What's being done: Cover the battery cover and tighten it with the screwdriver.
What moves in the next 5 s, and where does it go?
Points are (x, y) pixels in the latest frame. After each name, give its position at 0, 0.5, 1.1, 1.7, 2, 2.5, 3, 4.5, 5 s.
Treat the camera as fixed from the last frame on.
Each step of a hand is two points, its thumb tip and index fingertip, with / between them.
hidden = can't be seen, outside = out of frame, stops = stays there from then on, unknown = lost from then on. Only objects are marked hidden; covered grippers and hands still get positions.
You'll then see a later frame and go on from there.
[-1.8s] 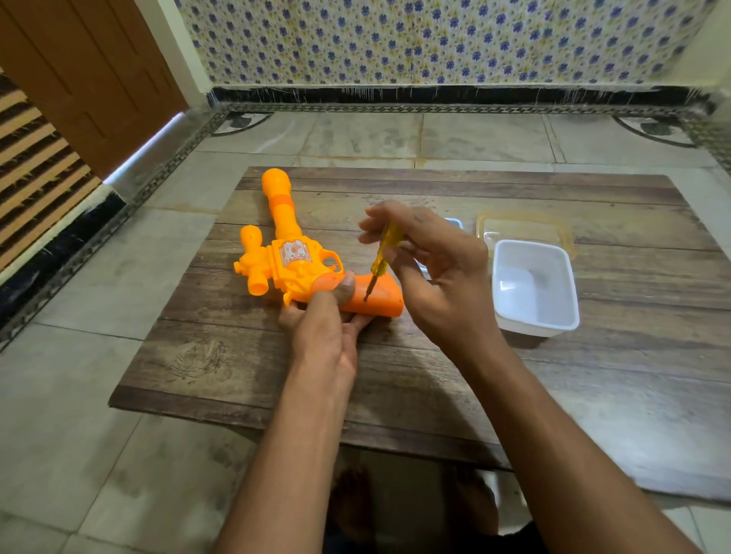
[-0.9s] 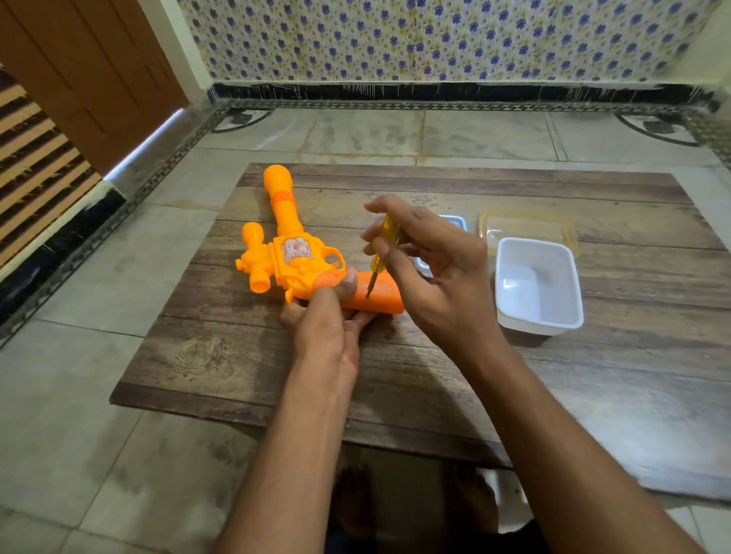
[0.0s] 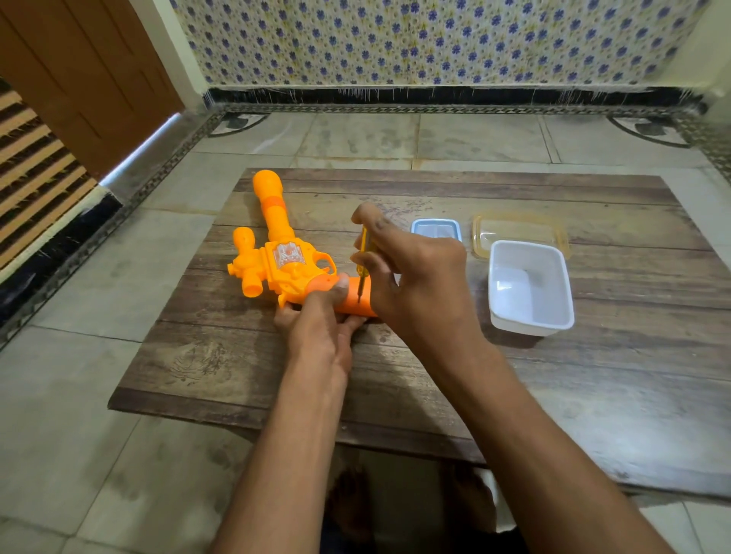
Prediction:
orange toy gun: (290, 262) (290, 262) (290, 263) (291, 262) (291, 262) (292, 261) (291, 262) (280, 266) (275, 268)
yellow screwdriver: (363, 254) (362, 257) (359, 255) (358, 251) (362, 248) (359, 249) (366, 251) (392, 246) (379, 251)
left hand: (352, 282)/(322, 271) (351, 283)/(326, 272) (348, 284)/(323, 271) (347, 292)/(325, 277) (346, 294)/(322, 279) (345, 295)/(325, 273) (350, 284)/(325, 273) (313, 295)/(300, 290) (302, 286)/(284, 313)
right hand: (367, 247)/(360, 214) (371, 259)/(354, 214) (368, 255)/(349, 211) (361, 266)/(343, 215) (359, 260)/(345, 213) (358, 260)/(342, 209) (365, 252)/(361, 210) (400, 243)/(400, 221) (386, 250)/(382, 243)

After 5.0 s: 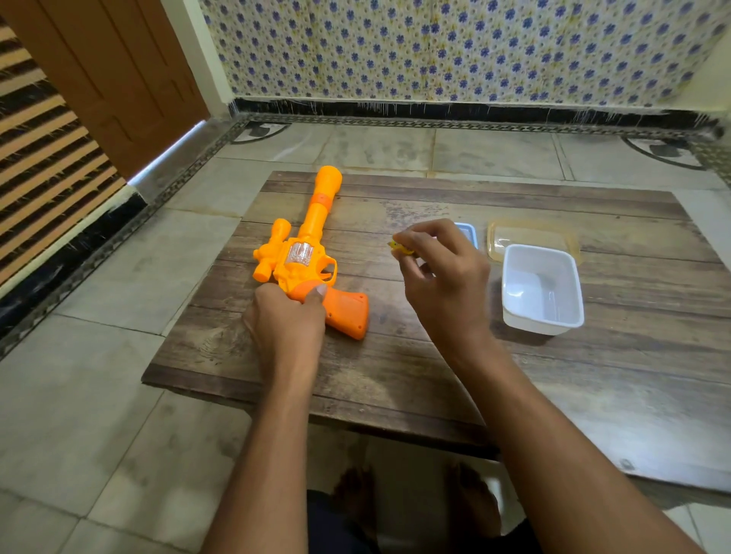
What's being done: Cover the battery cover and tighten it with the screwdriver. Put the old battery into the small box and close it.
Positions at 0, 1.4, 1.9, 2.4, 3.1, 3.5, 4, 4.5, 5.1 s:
yellow screwdriver: (401, 247) (412, 264) stops
translucent beige lid: (533, 236) (533, 236) (532, 239) (581, 168) (581, 218) (559, 271) (539, 284) (539, 289) (543, 293)
left hand: (327, 278)/(308, 302) (487, 219)/(493, 208) (505, 214)/(513, 216) (509, 165)/(519, 172) (517, 232)/(544, 242) (528, 258)/(516, 247) (506, 275)/(505, 279) (520, 294)/(519, 275) (560, 322)/(523, 277)
right hand: (407, 246)/(404, 239) (561, 264)/(577, 243) (575, 275)/(580, 263) (620, 219)/(621, 212) (620, 224)/(646, 201) (598, 244)/(597, 240) (566, 266)/(569, 256) (555, 291)/(570, 254) (550, 309)/(562, 262)

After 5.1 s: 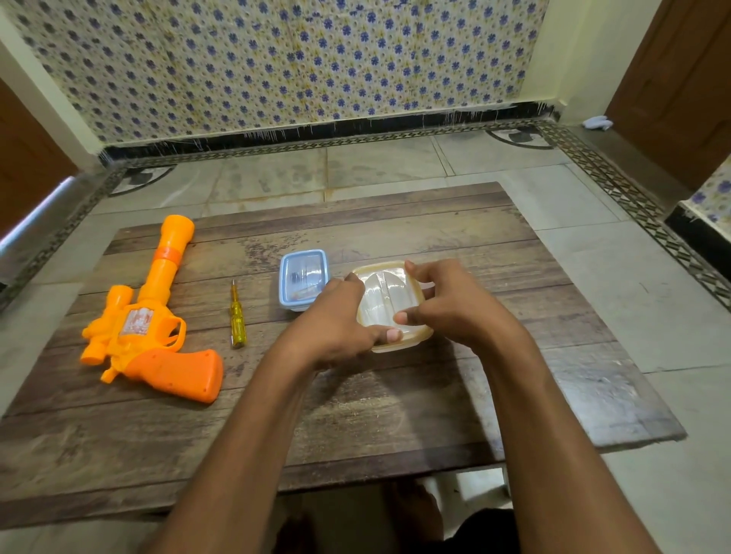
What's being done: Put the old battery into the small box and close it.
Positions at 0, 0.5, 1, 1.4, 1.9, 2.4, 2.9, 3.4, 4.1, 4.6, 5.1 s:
yellow screwdriver: (236, 315) (236, 315) (236, 315) (236, 315) (252, 285) (269, 252) hidden hidden hidden hidden hidden
white plastic container: (389, 308) (391, 310) (390, 311) (385, 310) (379, 307) (346, 270) (293, 272) (250, 271) (254, 259) (228, 172) outside
translucent beige lid: (388, 303) (390, 305) (389, 305) (385, 303) (379, 300) (345, 265) (291, 267) (245, 267) (248, 256) (221, 161) hidden
small blue-lidded battery box: (304, 279) (304, 279) (304, 279) (304, 279) (304, 279) (304, 279) (299, 275) (295, 273) (326, 258) (293, 101) hidden
left hand: (400, 330)/(370, 291) (399, 331)/(366, 285) (401, 331)/(361, 286) (379, 312)/(354, 301) (236, 314)/(229, 300) (291, 260)/(294, 264) (258, 244)/(264, 260) (208, 246)/(218, 267) (217, 230)/(234, 256) (190, 151)/(194, 181) outside
right hand: (396, 317)/(404, 267) (399, 323)/(403, 274) (392, 328)/(400, 273) (392, 313)/(399, 276) (404, 288)/(407, 294) (384, 252)/(381, 251) (330, 254)/(331, 254) (307, 270)/(329, 282) (365, 257)/(373, 276) (353, 151)/(356, 167) outside

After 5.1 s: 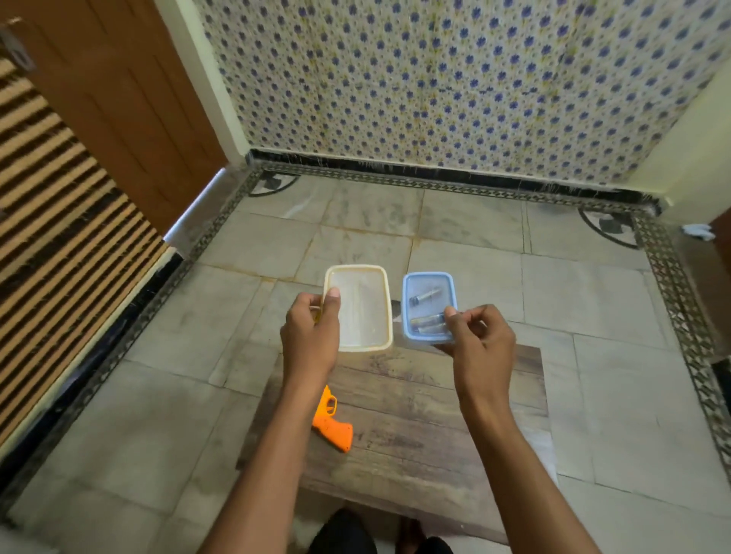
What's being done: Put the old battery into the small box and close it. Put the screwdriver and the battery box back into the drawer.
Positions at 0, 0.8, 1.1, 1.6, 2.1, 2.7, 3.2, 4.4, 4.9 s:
white plastic container: (359, 310) outside outside outside outside outside outside stops
translucent beige lid: (358, 307) outside outside outside outside outside outside outside outside
small blue-lidded battery box: (429, 306) (55, 306) outside outside outside outside outside outside outside
left hand: (329, 285)/(329, 301) outside outside outside outside outside outside outside outside
right hand: (453, 309)/(456, 329) (83, 294)/(99, 314) outside outside outside outside outside outside outside

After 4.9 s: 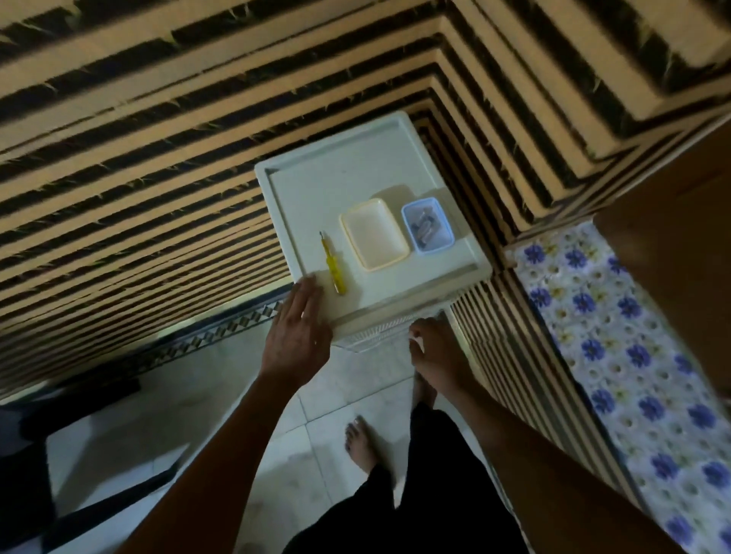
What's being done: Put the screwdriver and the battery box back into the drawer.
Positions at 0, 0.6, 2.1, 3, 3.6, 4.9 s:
white plastic container: (373, 235) (373, 235) (373, 235) (375, 234) (407, 300) (403, 335)
translucent beige lid: (373, 234) (373, 234) (373, 234) (375, 233) (407, 299) (403, 335)
small blue-lidded battery box: (427, 225) (427, 225) (427, 225) (427, 223) (468, 288) (431, 319)
left hand: (326, 326)/(315, 288) (327, 319)/(316, 287) (334, 320)/(322, 289) (361, 256)/(349, 246) (383, 321)/(377, 314) (388, 340)/(386, 336)
right hand: (415, 342)/(413, 340) (405, 352)/(405, 331) (417, 323)/(418, 323) (454, 231)/(449, 236) (496, 306)/(494, 298) (438, 317)/(440, 315)

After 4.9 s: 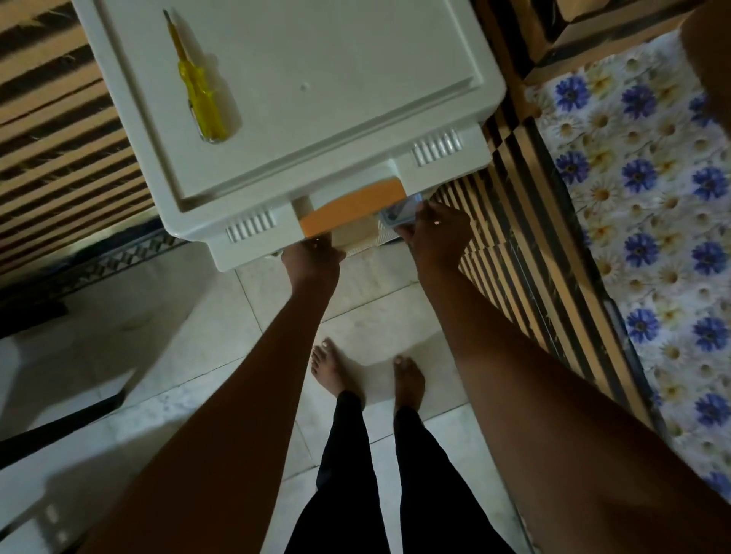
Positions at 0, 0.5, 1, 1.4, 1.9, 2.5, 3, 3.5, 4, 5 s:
yellow screwdriver: (196, 85) (196, 85) (196, 85) (196, 85) (146, 27) (327, 302) (307, 251) hidden hidden (298, 258)
plastic drawer front with orange handle: (352, 207) (352, 207) (352, 207) (352, 207) (352, 207) (352, 207) (352, 207) (352, 207) (352, 207) (343, 219)

